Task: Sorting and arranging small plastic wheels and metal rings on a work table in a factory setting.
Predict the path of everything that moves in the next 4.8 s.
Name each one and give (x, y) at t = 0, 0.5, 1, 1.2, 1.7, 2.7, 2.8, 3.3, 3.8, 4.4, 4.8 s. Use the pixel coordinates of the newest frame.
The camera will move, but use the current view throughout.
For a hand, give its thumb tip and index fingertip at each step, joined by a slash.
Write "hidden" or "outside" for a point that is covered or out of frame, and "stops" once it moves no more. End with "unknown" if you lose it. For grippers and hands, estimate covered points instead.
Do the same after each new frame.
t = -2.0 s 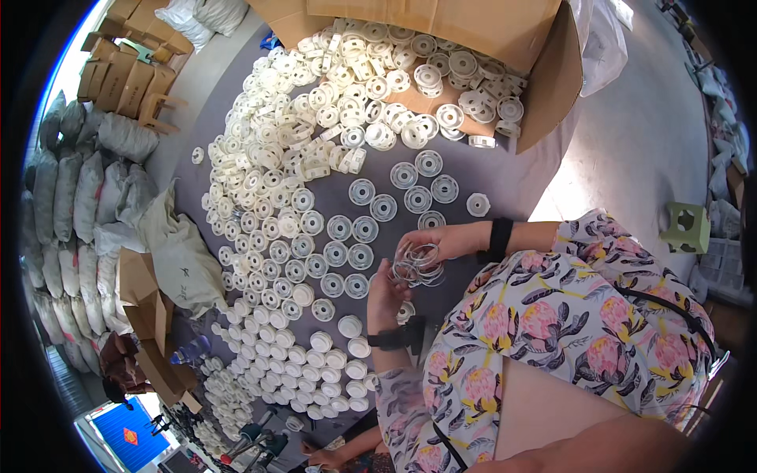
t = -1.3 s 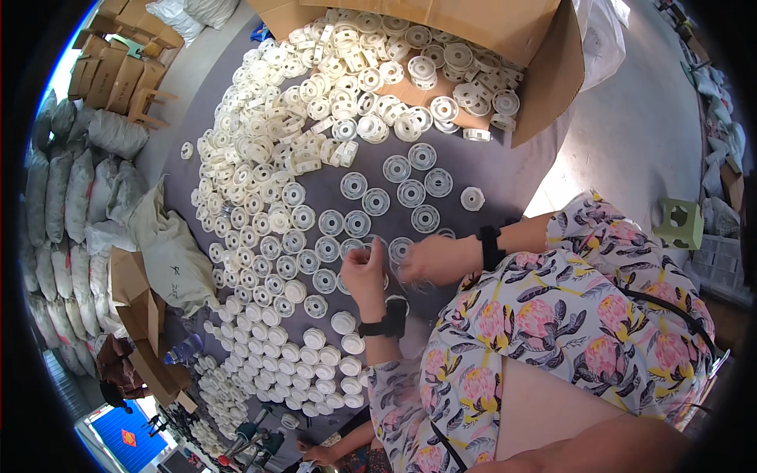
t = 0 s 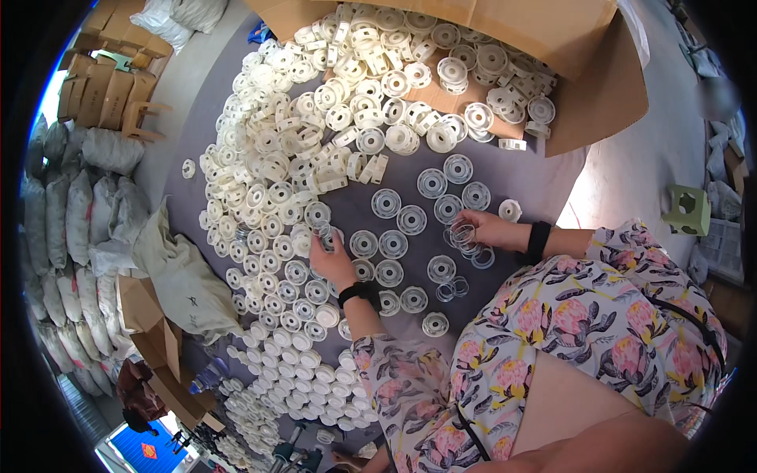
small bunch of metal spring rings: (462, 235) (459, 234) (465, 220) (458, 218) (451, 235) (460, 226) (461, 225) (463, 219) (455, 236) (450, 238) (456, 233)
single metal spring ring: (325, 238) (327, 255) (358, 214) hidden hidden hidden hidden hidden hidden hidden hidden
left hand: (334, 232)/(321, 232) (333, 249)/(320, 247) (374, 222)/(369, 217) (420, 229)/(407, 215) (437, 234)/(421, 218) (455, 251)/(435, 234) (453, 249)/(441, 238) (433, 248)/(429, 245) (415, 244)/(417, 245) (421, 244)/(421, 248) (427, 252)/(431, 242)
right hand: (466, 242)/(451, 229) (462, 242)/(448, 229) (465, 225)/(454, 212) (460, 224)/(448, 212) (465, 243)/(447, 228) (458, 225)/(455, 227) (458, 232)/(456, 228) (460, 225)/(453, 216) (459, 247)/(443, 238) (455, 250)/(445, 236) (458, 246)/(453, 236)

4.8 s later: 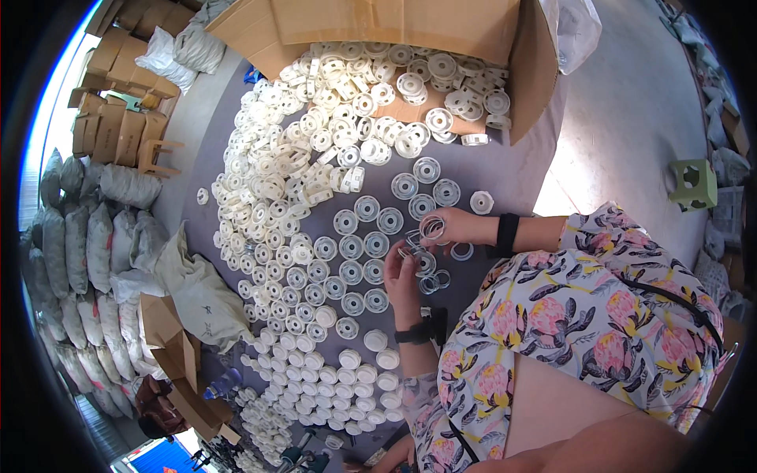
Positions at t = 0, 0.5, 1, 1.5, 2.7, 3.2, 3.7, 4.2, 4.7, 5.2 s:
small bunch of metal spring rings: (425, 234) (425, 241) (428, 241) (404, 257) (408, 238) (415, 199) (443, 207) (421, 226) (432, 233) (434, 230)
single metal spring ring: hidden hidden hidden hidden (407, 258) (376, 241) hidden hidden hidden hidden
white plastic wheel: (302, 253) (302, 253) (302, 253) (302, 253) (302, 253) (302, 253) (299, 250) (335, 254) (409, 241) (408, 240)
left hand: (398, 254)/(403, 245) (403, 257)/(410, 246) (398, 258)/(415, 260) (379, 246)/(394, 246) (385, 252)/(414, 257) (380, 244)/(366, 241) (331, 232)/(309, 231) (350, 254)/(329, 247) (424, 257)/(404, 252) (421, 253)/(406, 238)
right hand: (425, 246)/(423, 238) (429, 248)/(422, 236) (430, 244)/(423, 234) (438, 273)/(428, 275) (417, 229)/(404, 220) (409, 215)/(394, 202) (440, 220)/(429, 205) (415, 228)/(416, 223) (425, 242)/(427, 233) (428, 231)/(430, 227)

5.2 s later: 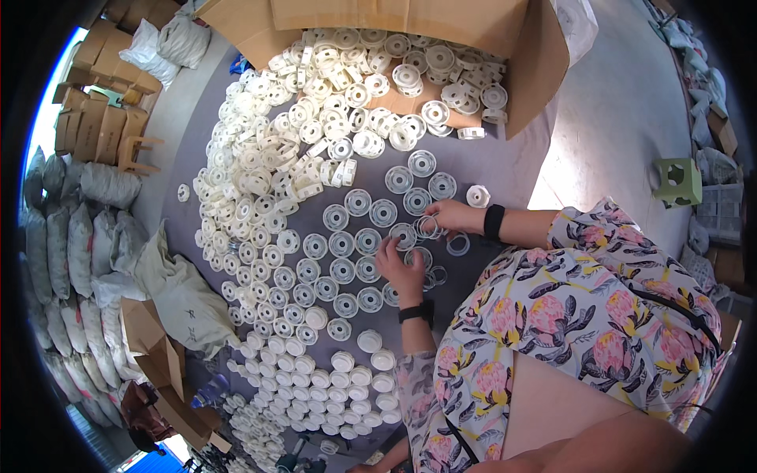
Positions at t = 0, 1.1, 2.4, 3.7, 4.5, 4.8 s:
small bunch of metal spring rings: (428, 226) (436, 244) (422, 258) (387, 205) hidden hidden
white plastic wheel: (289, 241) (289, 241) (289, 241) (368, 213) (394, 357) (413, 348)
left hand: (415, 249)/(400, 234) (419, 252)/(410, 245) (302, 259)/(301, 264) (391, 235)/(361, 214) (405, 328)/(381, 337) (399, 327)/(377, 338)
right hand: (423, 227)/(424, 222) (420, 239)/(427, 247) (426, 266)/(419, 256) (393, 218)/(382, 200) (442, 243)/(431, 231) (468, 192)/(463, 196)

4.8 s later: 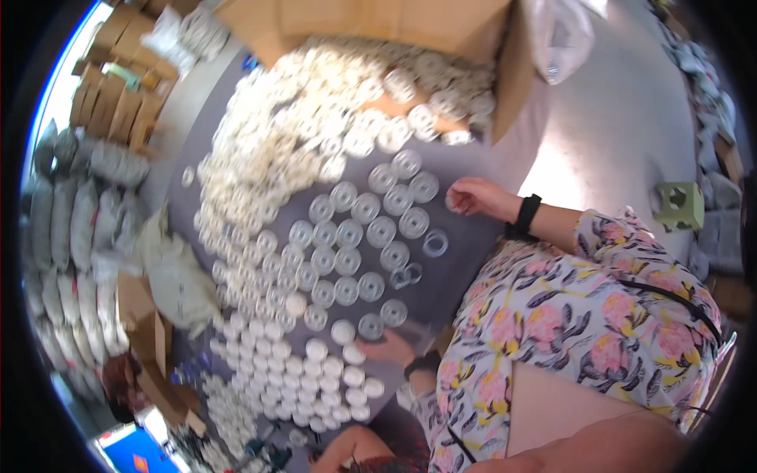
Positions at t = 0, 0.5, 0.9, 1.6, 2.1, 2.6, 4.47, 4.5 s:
large bunch of metal spring rings: hidden hidden hidden hidden hidden (560, 55) (441, 205) (439, 207)
left hand: (380, 330)/(356, 339) (393, 288)/(363, 291) (427, 313)/(402, 310) unknown
right hand: (452, 190)/(448, 195) (490, 185)/(508, 197) (551, 48)/(544, 43) (558, 3)/outside (572, 18)/(572, 17) (559, 29)/(553, 28) (437, 211)/(435, 185) (436, 207)/(435, 185)

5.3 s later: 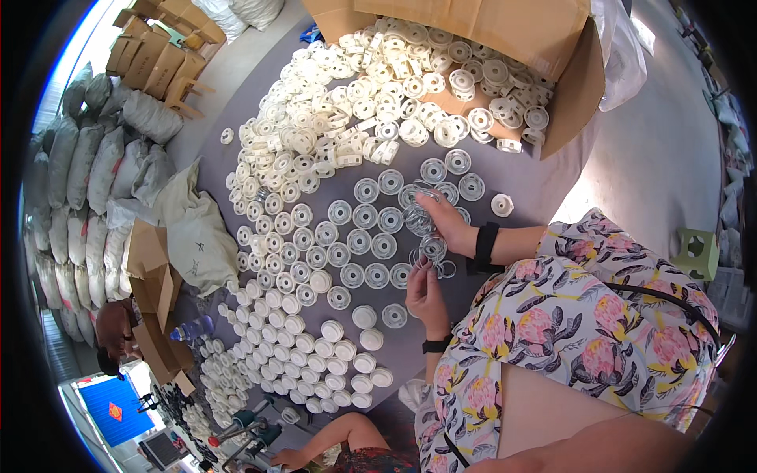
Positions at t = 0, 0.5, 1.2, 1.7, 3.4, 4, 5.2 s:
large bunch of metal spring rings: (423, 231) (419, 247) (403, 273) (404, 282) (419, 272) (423, 247) (421, 266)
left hand: (429, 272)/(428, 265) (425, 275)/(408, 265) (383, 285)/(383, 282) (394, 293)/(386, 286) (423, 301)/(405, 292) (431, 282)/(411, 269) (416, 270)/(405, 269)
right hand: (419, 198)/(419, 197) (409, 211)/(405, 207) (406, 247)/(402, 248) (408, 279)/(400, 271) (419, 269)/(402, 253) (418, 242)/(403, 219) (413, 247)/(414, 250)

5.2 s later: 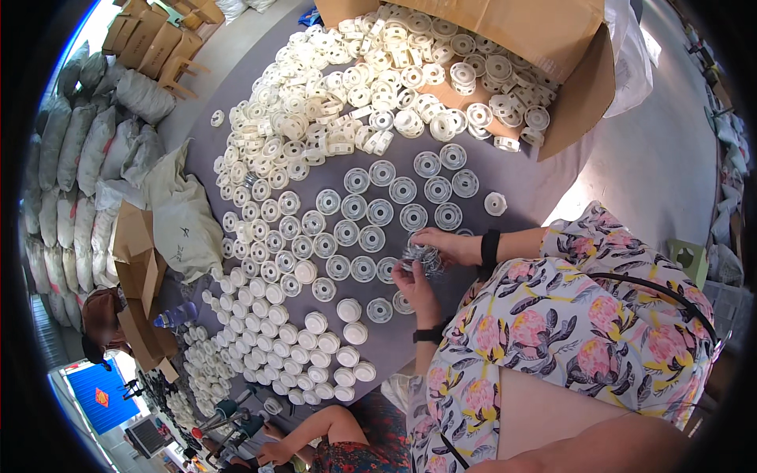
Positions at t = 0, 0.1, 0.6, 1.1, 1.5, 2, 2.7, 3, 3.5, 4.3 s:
large bunch of metal spring rings: (422, 258) (421, 253) (421, 238) (430, 245) (433, 243) (437, 240) (407, 210) (397, 206) (413, 235) (404, 230)
left hand: (417, 262)/(405, 259) (425, 253)/(408, 251) (440, 245)/(415, 241) (410, 246)/(386, 240) (424, 246)/(398, 235) (417, 251)/(399, 241) (404, 230)/(391, 222) (396, 234)/(384, 224) (397, 250)/(378, 225) (377, 250)/(388, 250)
right hand: (415, 237)/(415, 240) (416, 229)/(415, 243) (420, 212)/(414, 226) (420, 225)/(411, 227) (423, 232)/(420, 235) (423, 230)/(422, 232) (410, 218)/(413, 213) (401, 214)/(403, 208) (397, 217)/(397, 226) (412, 241)/(406, 218)

